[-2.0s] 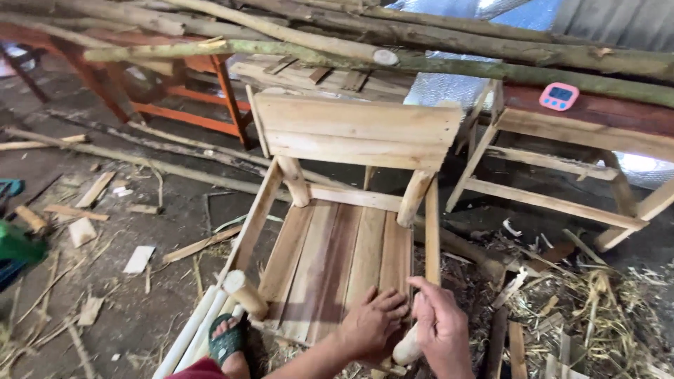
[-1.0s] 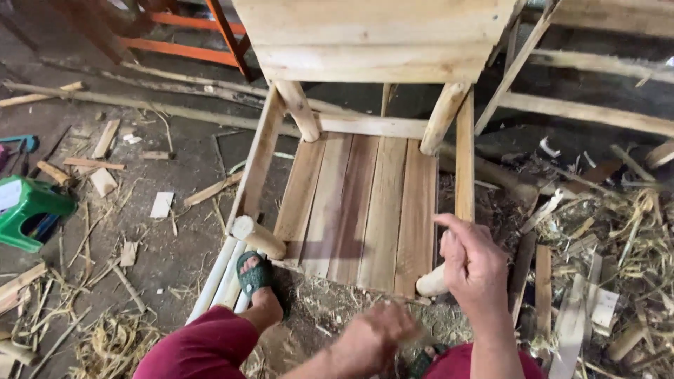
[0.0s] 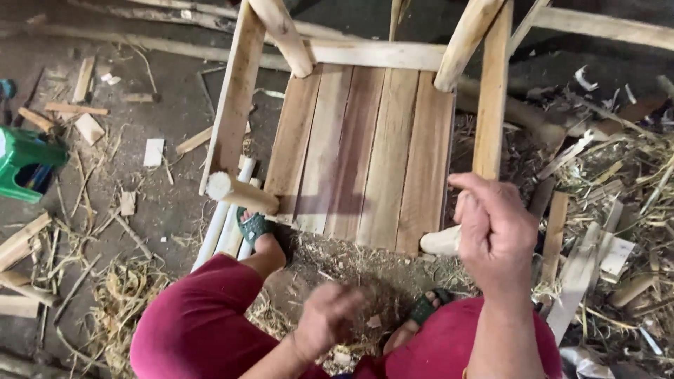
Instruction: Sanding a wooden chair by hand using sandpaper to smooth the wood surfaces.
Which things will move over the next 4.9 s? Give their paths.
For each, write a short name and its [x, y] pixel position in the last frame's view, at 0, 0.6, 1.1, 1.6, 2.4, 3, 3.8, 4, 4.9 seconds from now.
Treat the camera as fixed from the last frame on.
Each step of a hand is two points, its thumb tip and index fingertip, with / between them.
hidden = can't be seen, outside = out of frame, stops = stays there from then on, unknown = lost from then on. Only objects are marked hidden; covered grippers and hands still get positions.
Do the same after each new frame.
small sheet of reddish-brown sandpaper: [353, 303] [396, 275] [356, 274] [359, 269] [281, 236] [297, 220] [300, 285] [189, 208] [287, 97]
left hand: [361, 302]/[370, 292] [400, 284]/[398, 283] [353, 269]/[359, 260] [354, 250]/[356, 252] [288, 235]/[270, 231] [296, 231]/[297, 205] [316, 287]/[334, 279] [191, 217]/[195, 213] [290, 92]/[295, 76]
right hand: [466, 196]/[455, 179] [466, 207]/[450, 185] [465, 197]/[451, 179] [463, 198]/[449, 181] [461, 196]/[450, 183] [459, 207]/[445, 187] [464, 209]/[451, 189] [461, 215]/[450, 194] [489, 225]/[479, 205]

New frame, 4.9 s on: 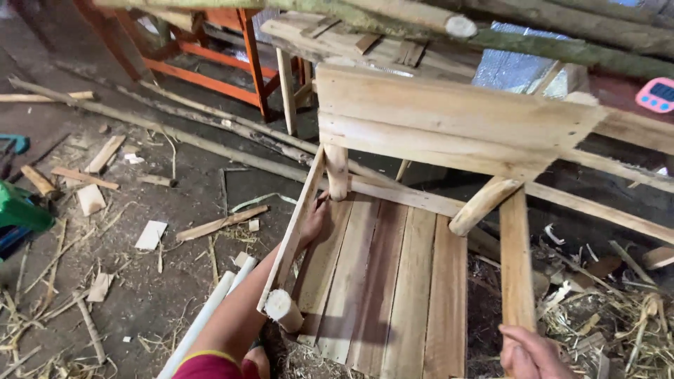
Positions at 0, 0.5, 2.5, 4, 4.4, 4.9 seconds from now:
small sheet of reddish-brown sandpaper: [322, 206] [268, 322] [542, 120] [392, 316] outside [543, 205]
left hand: [326, 204]/[332, 191] [269, 303]/[275, 307] [549, 148]/[572, 110] [377, 292]/[393, 303] outside/[482, 369] outside
right hand: [517, 354]/[505, 333] [521, 344]/[511, 317] [448, 316]/[442, 312] [481, 354]/[489, 303] [544, 302]/[530, 278] [539, 225]/[538, 192]

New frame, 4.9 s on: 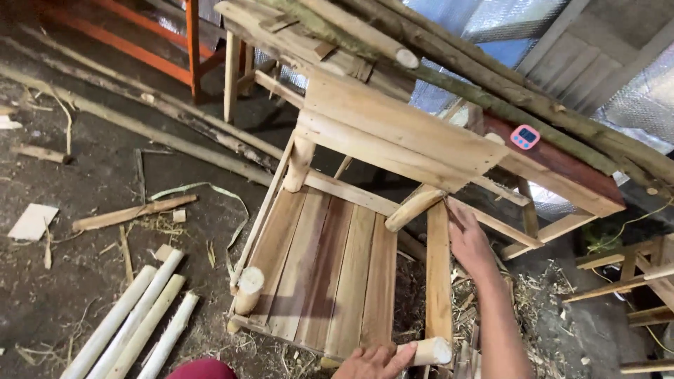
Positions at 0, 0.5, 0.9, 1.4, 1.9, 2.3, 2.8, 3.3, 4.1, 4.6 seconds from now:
small sheet of reddish-brown sandpaper: [455, 211] [484, 321] [447, 210] [457, 241] [462, 366] outside outside [401, 364] [367, 352] [346, 258]
left hand: [394, 378]/[414, 345] outside/[404, 329] [416, 377]/[420, 343] [410, 351]/[411, 336] [380, 352]/[380, 329] [359, 348]/[362, 338] [390, 356]/[380, 329] [379, 343]/[385, 319] [370, 355]/[365, 361] [346, 261]/[358, 248]
right hand: [452, 225]/[452, 201] [474, 347]/[487, 323] [449, 199]/[439, 196] [455, 250]/[445, 246] outside/[468, 370] outside/[390, 372] outside [397, 367]/[392, 358] [461, 351]/[462, 346] [431, 311]/[433, 300]

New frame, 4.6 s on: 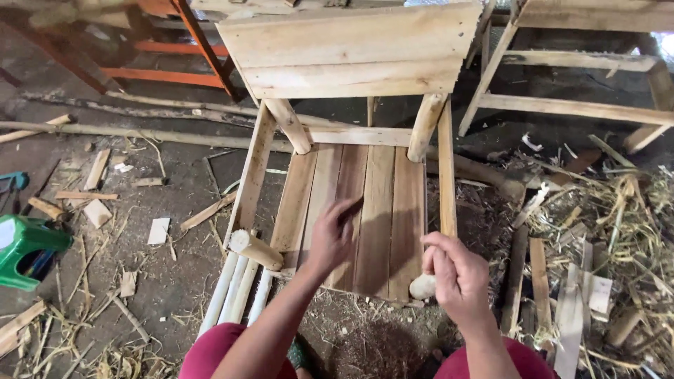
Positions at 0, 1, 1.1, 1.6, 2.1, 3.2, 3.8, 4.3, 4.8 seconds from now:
small sheet of reddish-brown sandpaper: [348, 213] [325, 355] [323, 338] [304, 231] [388, 242] [407, 175] [395, 260] [373, 269] [352, 310]
left hand: [348, 215]/[359, 199] [331, 366]/[360, 360] [335, 339]/[356, 324] [311, 243]/[316, 220] [411, 295]/[414, 242] [411, 191]/[420, 173] [401, 301]/[408, 265] [377, 303]/[391, 282] [358, 335]/[366, 312]
right hand: [429, 250]/[420, 238] [434, 252]/[424, 239] [431, 255]/[418, 241] [426, 250]/[416, 237] [428, 250]/[417, 239] [424, 250]/[411, 240] stops

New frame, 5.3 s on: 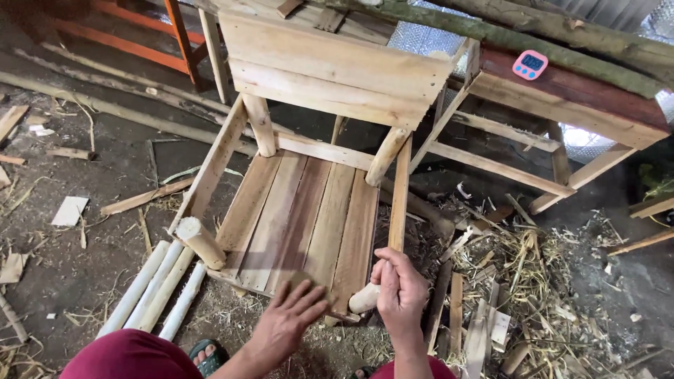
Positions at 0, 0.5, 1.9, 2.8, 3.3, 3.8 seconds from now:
small sheet of reddish-brown sandpaper: [303, 294] [251, 259] [260, 301] hidden hidden [193, 273]
left hand: [308, 317]/[334, 294] [259, 277]/[268, 254] [253, 324]/[268, 294] [255, 170]/[260, 164] [250, 184]/[258, 183] [201, 253]/[206, 269]
right hand: [383, 264]/[375, 252] [394, 256]/[382, 249] [394, 267]/[386, 255] unknown

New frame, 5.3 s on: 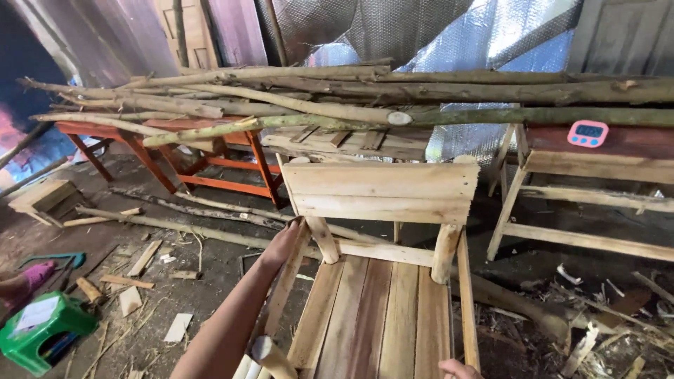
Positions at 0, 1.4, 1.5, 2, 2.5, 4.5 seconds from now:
small sheet of reddish-brown sandpaper: [296, 225] [264, 350] [241, 325] [250, 309] [253, 319] [351, 357]
left hand: [306, 218]/[306, 224] [269, 374]/[277, 346] [229, 363]/[250, 328] [253, 336]/[257, 306] [248, 350]/[254, 321] [346, 368]/[358, 343]

